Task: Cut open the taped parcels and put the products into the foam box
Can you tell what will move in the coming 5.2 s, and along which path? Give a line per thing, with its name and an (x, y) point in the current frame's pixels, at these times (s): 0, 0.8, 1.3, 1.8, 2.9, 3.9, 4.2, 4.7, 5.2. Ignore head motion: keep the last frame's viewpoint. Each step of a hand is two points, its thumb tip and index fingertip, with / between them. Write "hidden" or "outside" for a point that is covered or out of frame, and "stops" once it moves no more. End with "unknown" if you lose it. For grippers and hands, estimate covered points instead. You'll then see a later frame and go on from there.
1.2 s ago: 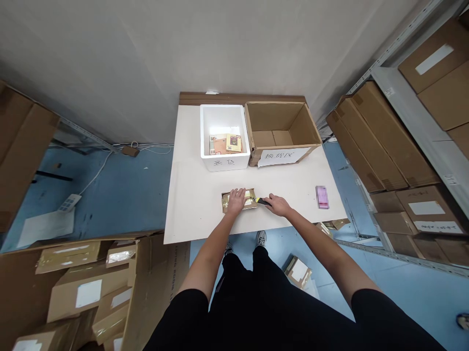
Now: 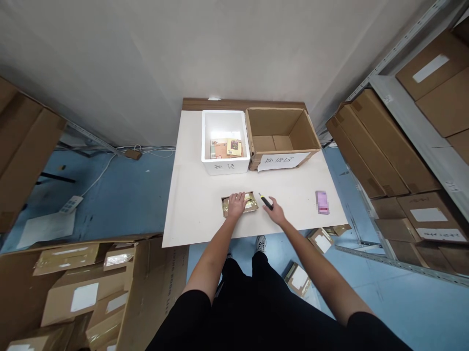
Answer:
small taped cardboard parcel: (240, 203) (240, 204) (237, 200) (228, 199) stops
black and yellow utility knife: (266, 202) (254, 187) (257, 203) (250, 187) (247, 205) (256, 203) (248, 200) (250, 197) (256, 198)
left hand: (246, 199)/(246, 192) (240, 205)/(233, 193) (235, 216)/(244, 205) (237, 209)/(237, 200) (239, 208)/(238, 195) (238, 209)/(236, 197) (238, 209)/(235, 194) (239, 210)/(237, 195) (238, 210)/(237, 202)
right hand: (265, 204)/(269, 197) (246, 191)/(253, 186) (249, 207)/(257, 201) (248, 192)/(249, 190) (246, 210)/(246, 202) (257, 205)/(256, 204) (252, 202)/(247, 198) (255, 200)/(250, 199) (259, 202)/(256, 198)

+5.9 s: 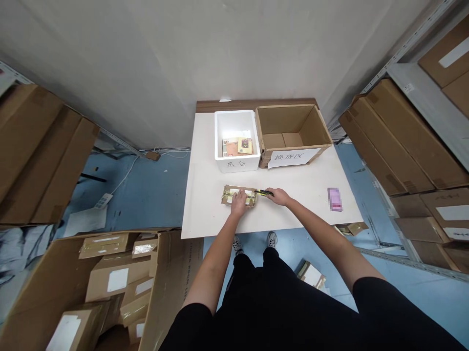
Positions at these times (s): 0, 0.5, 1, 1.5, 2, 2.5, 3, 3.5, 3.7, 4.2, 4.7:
small taped cardboard parcel: (240, 196) (237, 195) (237, 196) (237, 197) (237, 202) (240, 200) (245, 200) (246, 199) (247, 200) (234, 200) (215, 201)
black and yellow utility knife: (265, 193) (282, 200) (294, 198) (299, 203) stops
flat orange product pack: hidden hidden hidden hidden hidden hidden hidden hidden hidden (242, 202) (261, 204)
translucent white wrapping sheet: hidden hidden hidden hidden (220, 198) (200, 196) (199, 198) (210, 192) (211, 189) (187, 189) (241, 182)
left hand: (248, 207)/(248, 199) (248, 205)/(247, 197) (247, 205)/(245, 197) (248, 205)/(248, 197) (243, 211)/(245, 207) (225, 193)/(225, 190) (235, 207)/(233, 203) (237, 210)/(236, 208) (237, 210)/(235, 210) (221, 209)/(220, 209) (240, 204)/(240, 200)
right hand: (266, 197)/(265, 194) (282, 202)/(282, 199) (295, 196)/(294, 199) (277, 196)/(278, 194) (249, 192)/(252, 191) (250, 203)/(261, 195) (244, 202)/(242, 197) (242, 210)/(241, 194) (241, 206)/(241, 195) (246, 191)/(243, 189) (260, 197)/(259, 191)

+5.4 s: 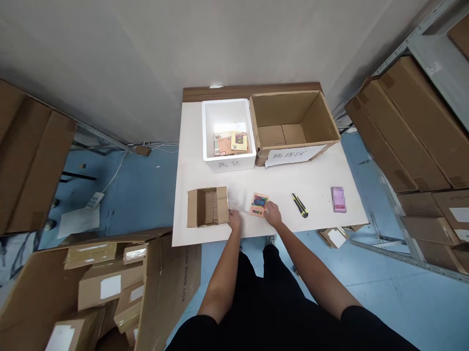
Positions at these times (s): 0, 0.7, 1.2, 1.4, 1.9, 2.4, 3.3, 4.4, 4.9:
flat orange product pack: (259, 204) (263, 203) (268, 185) (269, 175) (273, 166) (260, 158) (239, 143) stops
translucent white wrapping sheet: (264, 251) outside outside outside outside outside outside (268, 207) (158, 251)
right hand: (266, 212)/(265, 202) (266, 215)/(264, 203) (279, 199)/(277, 190) (279, 195)/(275, 183) (293, 183)/(286, 168) (278, 172)/(276, 155) (256, 175)/(257, 170) (267, 207)/(269, 198) (228, 199)/(233, 200)

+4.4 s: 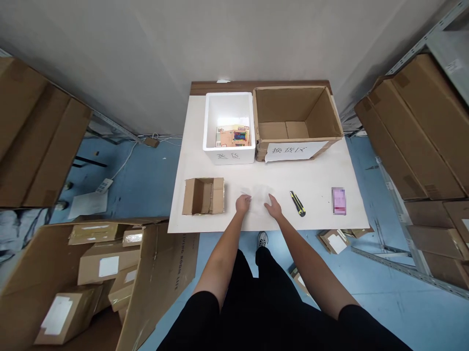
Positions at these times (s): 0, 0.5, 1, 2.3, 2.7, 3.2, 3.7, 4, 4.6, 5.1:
small taped cardboard parcel: (204, 196) (205, 198) (209, 197) (446, 267) (411, 250) hidden hidden hidden hidden hidden
translucent white wrapping sheet: (258, 198) (126, 215) (108, 218) outside hidden hidden hidden hidden hidden hidden
taped cardboard parcel with white label: (64, 316) (64, 316) (64, 316) (64, 316) (64, 316) (64, 316) (64, 316) (64, 316) (63, 324) (96, 297)
left hand: (253, 199)/(253, 198) (210, 207)/(211, 201) (205, 221)/(204, 212) (405, 265)/(421, 266) (400, 246)/(416, 240) (257, 204)/(257, 192) (77, 302)/(61, 295) outside (72, 331)/(58, 339) (98, 313)/(88, 321)
right hand: (264, 203)/(267, 195) (223, 190)/(229, 192) (207, 202)/(208, 198) (417, 282)/(424, 274) (418, 262)/(427, 253) (278, 198)/(276, 183) (97, 271)/(77, 263) (46, 315)/(20, 315) (70, 309)/(57, 307) (96, 291)/(97, 281)

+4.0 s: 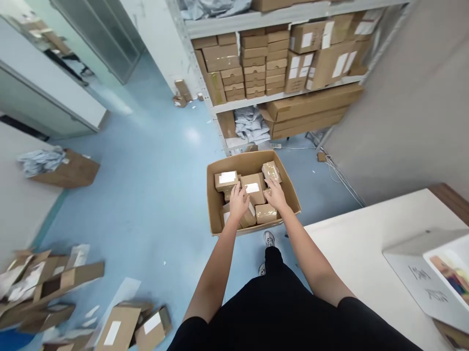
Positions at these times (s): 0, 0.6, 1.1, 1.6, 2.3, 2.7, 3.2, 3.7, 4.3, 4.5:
taped cardboard parcel with white label: (226, 180) (227, 179) (231, 181) (235, 172) (325, 227) (372, 287) (371, 288) (391, 309) (391, 332) (398, 340)
left hand: (248, 197)/(248, 187) (227, 187)/(222, 181) (226, 188)/(220, 184) (228, 181)/(221, 173) (314, 225)/(319, 215) (367, 275)/(377, 265) (363, 284)/(366, 268) (387, 312)/(401, 293) (392, 345)/(405, 316) (394, 350)/(406, 319)
right hand: (265, 191)/(264, 180) (238, 180)/(237, 173) (238, 182)/(240, 178) (244, 177)/(246, 167) (339, 246)/(346, 235) (389, 312)/(401, 309) (389, 312)/(397, 311) (406, 350)/outside outside unknown

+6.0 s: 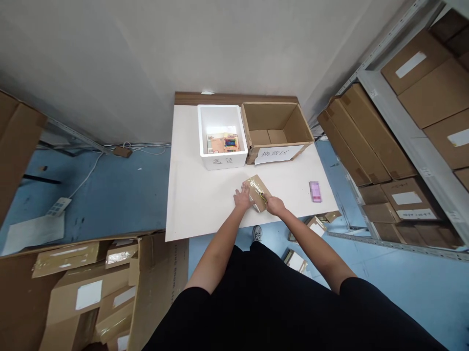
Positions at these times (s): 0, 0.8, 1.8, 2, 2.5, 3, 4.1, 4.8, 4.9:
black and yellow utility knife: (262, 196) (283, 191) (263, 186) (270, 197) (269, 199) (268, 196) (269, 203) stops
taped cardboard parcel with white label: (257, 193) (260, 192) (246, 194) stops
left hand: (257, 202)/(250, 186) (258, 201)/(249, 185) (254, 207)/(255, 197) (254, 206)/(254, 198) (254, 207)/(254, 198) (255, 208)/(255, 195) (255, 196)/(253, 183) stops
right hand: (267, 205)/(263, 196) (276, 198)/(286, 188) (264, 189)/(263, 187) (271, 198)/(270, 199) (270, 198)/(273, 202) (271, 196)/(273, 200) (270, 205)/(268, 201) stops

